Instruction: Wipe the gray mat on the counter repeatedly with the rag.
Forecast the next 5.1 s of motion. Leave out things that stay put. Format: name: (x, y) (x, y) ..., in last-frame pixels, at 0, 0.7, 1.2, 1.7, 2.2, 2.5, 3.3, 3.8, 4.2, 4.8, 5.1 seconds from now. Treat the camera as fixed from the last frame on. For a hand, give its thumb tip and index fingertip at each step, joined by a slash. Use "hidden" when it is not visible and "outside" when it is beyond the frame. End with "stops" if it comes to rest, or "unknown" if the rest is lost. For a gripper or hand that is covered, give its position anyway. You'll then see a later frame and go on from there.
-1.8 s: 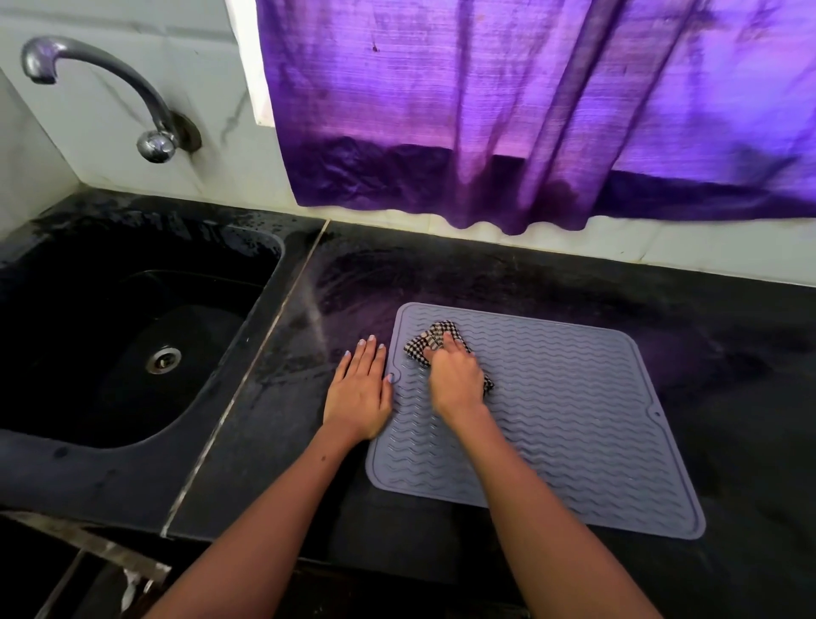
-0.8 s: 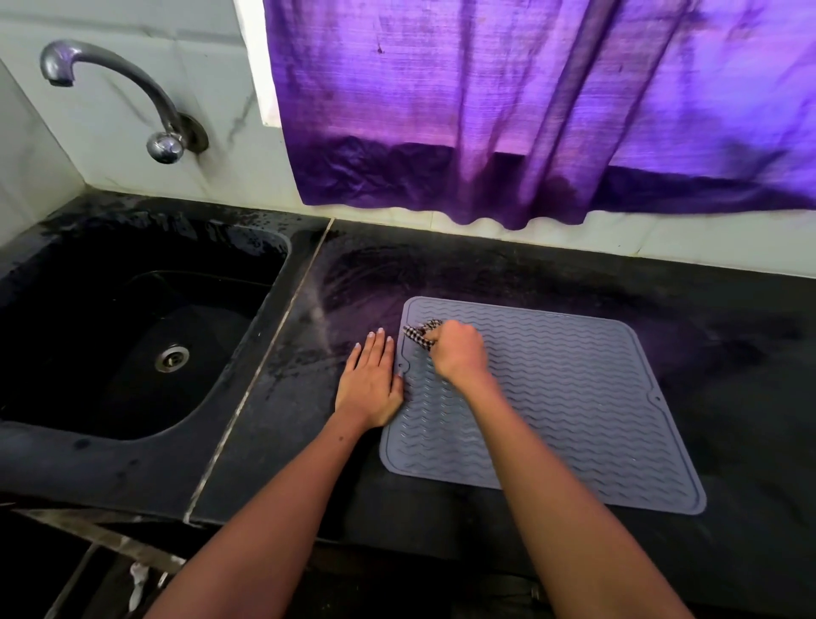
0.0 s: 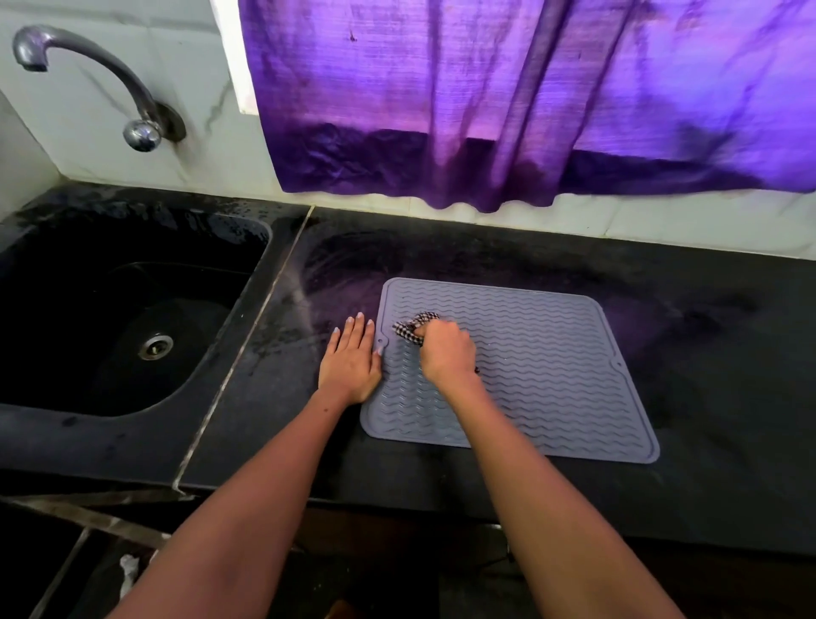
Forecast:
black-and-white checkered rag: (421, 331) (459, 330) (469, 352) (501, 349) (495, 337) (528, 356) (573, 359) (567, 345) (602, 373) (607, 361) (600, 392)
right hand: (435, 339)/(426, 331) (475, 340)/(455, 322) (474, 371)/(458, 347) (500, 358)/(491, 346) (513, 350)/(496, 336) (521, 365)/(518, 345) (570, 370)/(564, 351) (581, 360)/(573, 349) (595, 381)/(595, 359) (622, 368)/(617, 363) (590, 399)/(598, 378)

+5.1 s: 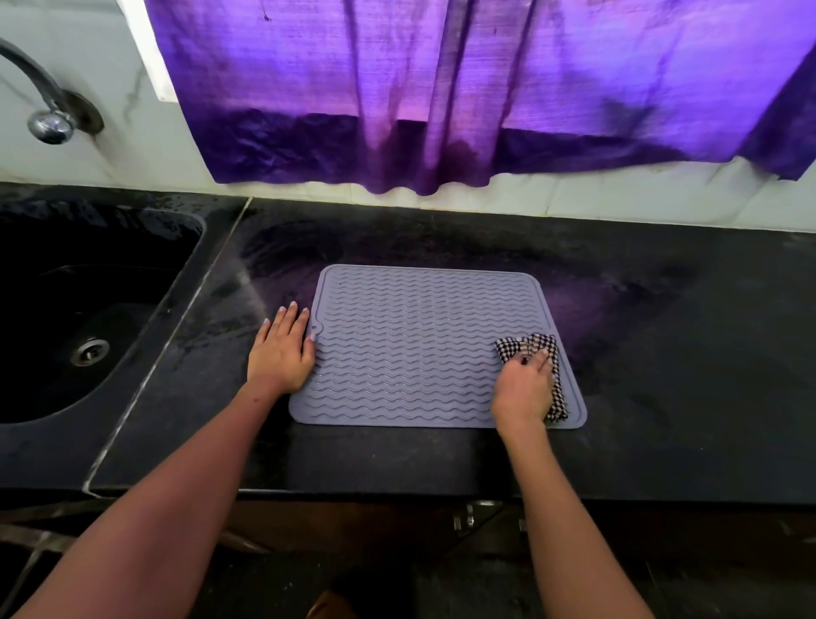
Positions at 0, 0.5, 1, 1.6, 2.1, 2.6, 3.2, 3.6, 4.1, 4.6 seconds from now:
black-and-white checkered rag: (532, 364) (509, 336) (466, 360) (406, 361) (375, 338) (361, 348) (344, 366) (338, 352) (333, 397) (376, 374)
left hand: (311, 335)/(302, 309) (309, 334)/(301, 308) (309, 336)/(302, 308) (309, 336)/(302, 308) (304, 335)/(305, 307) (304, 335)/(306, 307) (305, 333)/(306, 307) (304, 345)/(302, 318) stops
right hand: (521, 371)/(531, 350) (518, 352)/(513, 342) (456, 368)/(459, 360) (398, 380)/(393, 344) (383, 359)/(373, 328) (363, 359)/(354, 349) (327, 361)/(338, 354) (353, 373)/(330, 350) (346, 420)/(315, 400) (393, 392)/(371, 357)

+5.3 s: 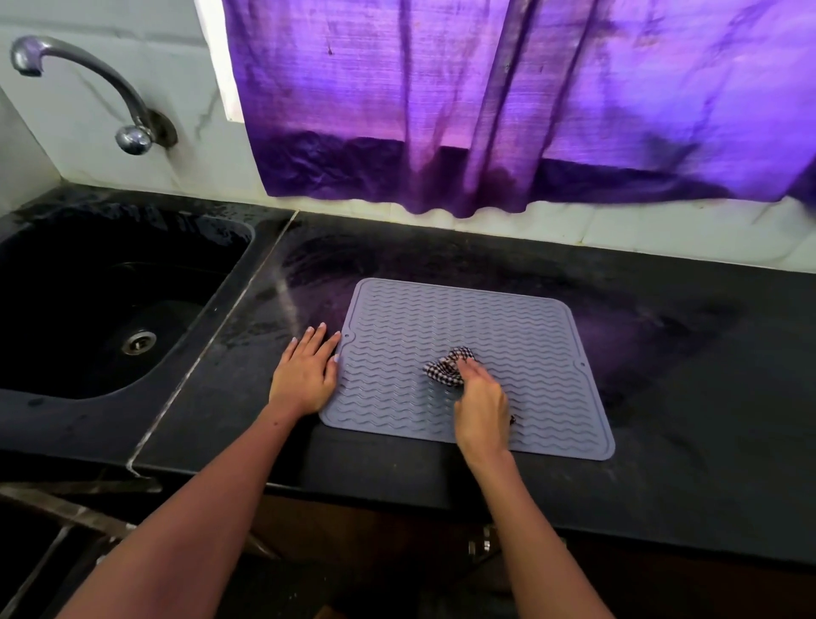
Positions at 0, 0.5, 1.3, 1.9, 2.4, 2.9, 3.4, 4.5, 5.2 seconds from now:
black-and-white checkered rag: (458, 371) (456, 369) (426, 355) (383, 332) (381, 295) (380, 303) (407, 289) (466, 301) (507, 306)
left hand: (335, 355)/(334, 331) (336, 356)/(334, 330) (336, 357)/(335, 329) (344, 334)/(344, 317) (337, 329)/(345, 305) stops
right hand: (461, 396)/(468, 350) (475, 386)/(463, 352) (431, 367)/(421, 331) (380, 350)/(369, 349) (395, 305)/(382, 292) (374, 308)/(373, 287) (411, 289)/(405, 271) (464, 316)/(461, 285) (511, 318)/(505, 291)

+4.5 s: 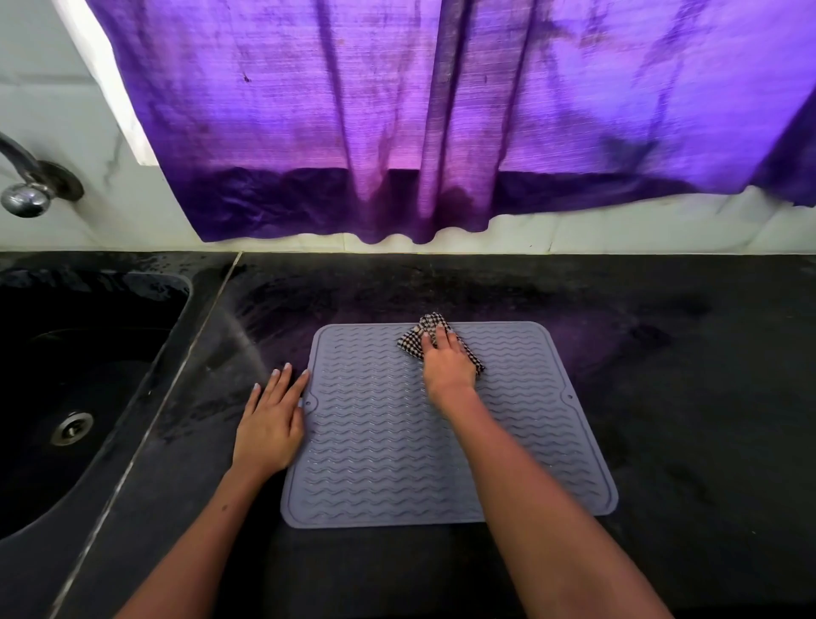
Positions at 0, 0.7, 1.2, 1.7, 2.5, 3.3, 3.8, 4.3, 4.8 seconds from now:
black-and-white checkered rag: (437, 341) (482, 340) (489, 327) (514, 345) (535, 381) (507, 386) (468, 371) (461, 364) (431, 373)
right hand: (437, 358)/(430, 323) (488, 354)/(478, 323) (499, 330)/(494, 323) (520, 363)/(515, 335) (542, 404)/(539, 373) (511, 403)/(506, 365) (478, 394)/(472, 357) (470, 369)/(466, 362) (431, 384)/(425, 352)

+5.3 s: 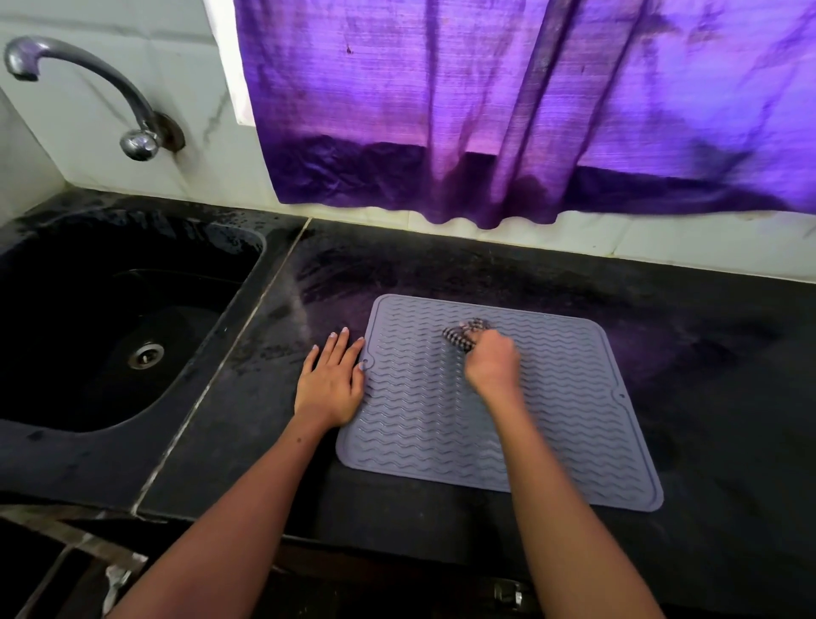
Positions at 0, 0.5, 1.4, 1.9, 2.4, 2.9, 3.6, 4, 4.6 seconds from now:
black-and-white checkered rag: (468, 336) (459, 364) (430, 370) (401, 378) (398, 372) (387, 395) (378, 421) (378, 423) (388, 444)
left hand: (359, 365)/(357, 336) (360, 365)/(358, 335) (360, 367)/(357, 335) (354, 374)/(356, 343) (350, 393)/(349, 356) stops
right hand: (481, 349)/(477, 343) (454, 372)/(455, 354) (425, 376)/(430, 362) (394, 384)/(392, 364) (400, 389)/(397, 372) (381, 404)/(380, 377) (376, 432)/(375, 404) (381, 446)/(371, 405) (383, 494)/(368, 487)

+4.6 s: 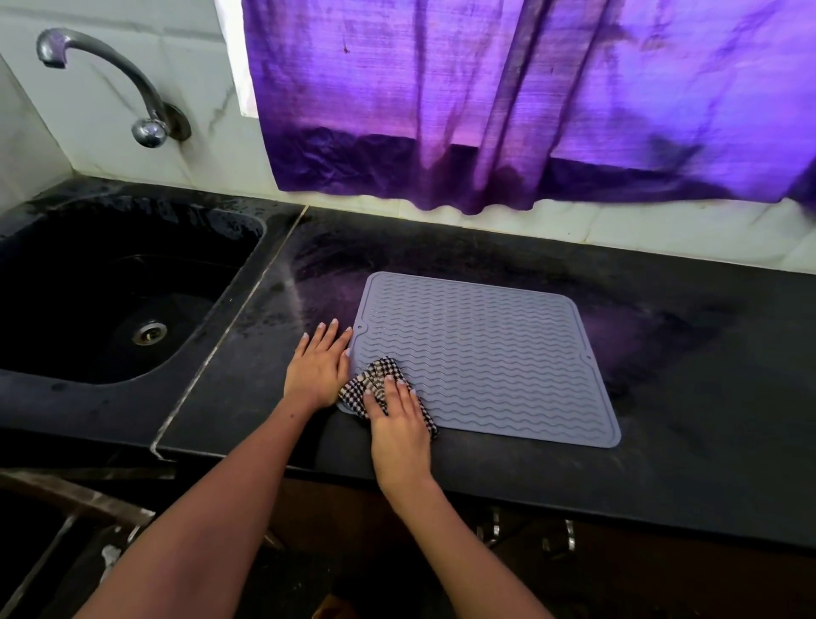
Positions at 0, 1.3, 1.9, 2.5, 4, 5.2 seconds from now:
black-and-white checkered rag: (381, 392) (458, 364) (466, 382) (510, 378) (583, 392) (593, 393)
right hand: (377, 431)/(364, 432) (475, 380)/(460, 358) (476, 395)/(466, 374) (511, 390)/(506, 361) (583, 401)/(578, 371) (597, 407)/(596, 401)

